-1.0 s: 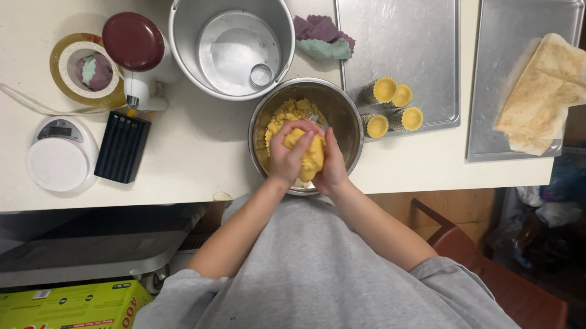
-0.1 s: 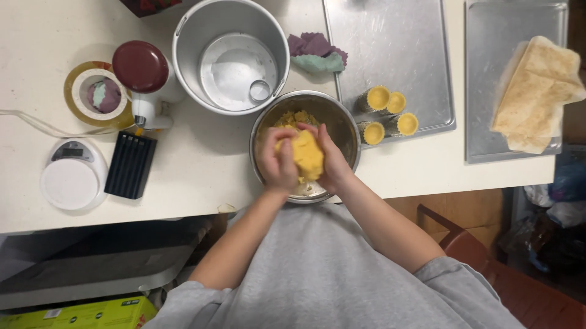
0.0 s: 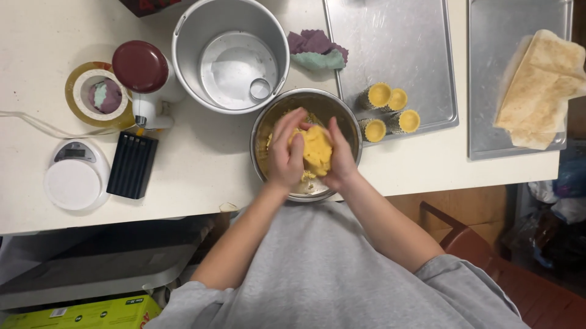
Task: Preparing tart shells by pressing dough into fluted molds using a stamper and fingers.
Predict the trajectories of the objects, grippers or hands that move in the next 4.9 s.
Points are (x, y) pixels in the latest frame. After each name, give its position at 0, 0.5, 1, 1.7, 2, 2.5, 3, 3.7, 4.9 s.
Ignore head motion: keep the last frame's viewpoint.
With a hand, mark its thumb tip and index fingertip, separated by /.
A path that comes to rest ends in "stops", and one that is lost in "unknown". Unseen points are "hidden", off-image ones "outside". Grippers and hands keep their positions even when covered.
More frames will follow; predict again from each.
yellow dough lump: (313, 150) (316, 147) (321, 151) (321, 134) (327, 146) (318, 141) (313, 140) (299, 135) (279, 151)
left hand: (296, 136)/(301, 124) (340, 144)/(322, 136) (330, 144)/(327, 120) (300, 119)/(303, 117) (354, 154)/(338, 123) (303, 123)/(313, 129) (331, 126)/(316, 129) (280, 124)/(279, 105) (258, 140)/(245, 126)
right hand: (335, 121)/(301, 125) (335, 108)/(304, 128) (353, 112)/(311, 120) (348, 112)/(308, 114) (359, 105)/(305, 116) (342, 114)/(309, 117) (326, 115)/(301, 126) (295, 134)/(295, 117) (288, 178)/(264, 141)

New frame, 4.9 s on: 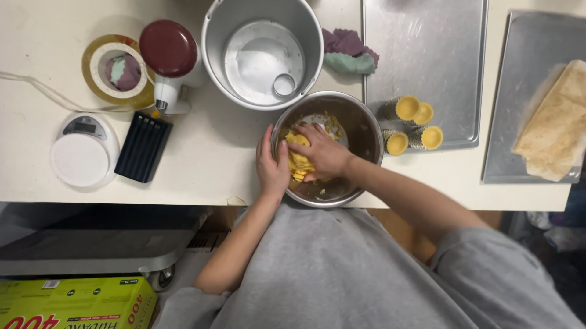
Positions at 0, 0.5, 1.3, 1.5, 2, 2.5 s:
yellow dough lump: (300, 154) (296, 165) (341, 162) (343, 152) (347, 150) (363, 149)
left hand: (283, 143)/(271, 126) (284, 144)/(272, 128) (352, 142)/(344, 143) (326, 130)/(329, 133) (371, 141)/(363, 131) (340, 145)/(345, 133)
right hand: (305, 183)/(287, 142) (302, 181)/(284, 151) (375, 140)/(326, 140) (357, 160)/(360, 133) (371, 122)/(352, 126) (382, 154)/(375, 124)

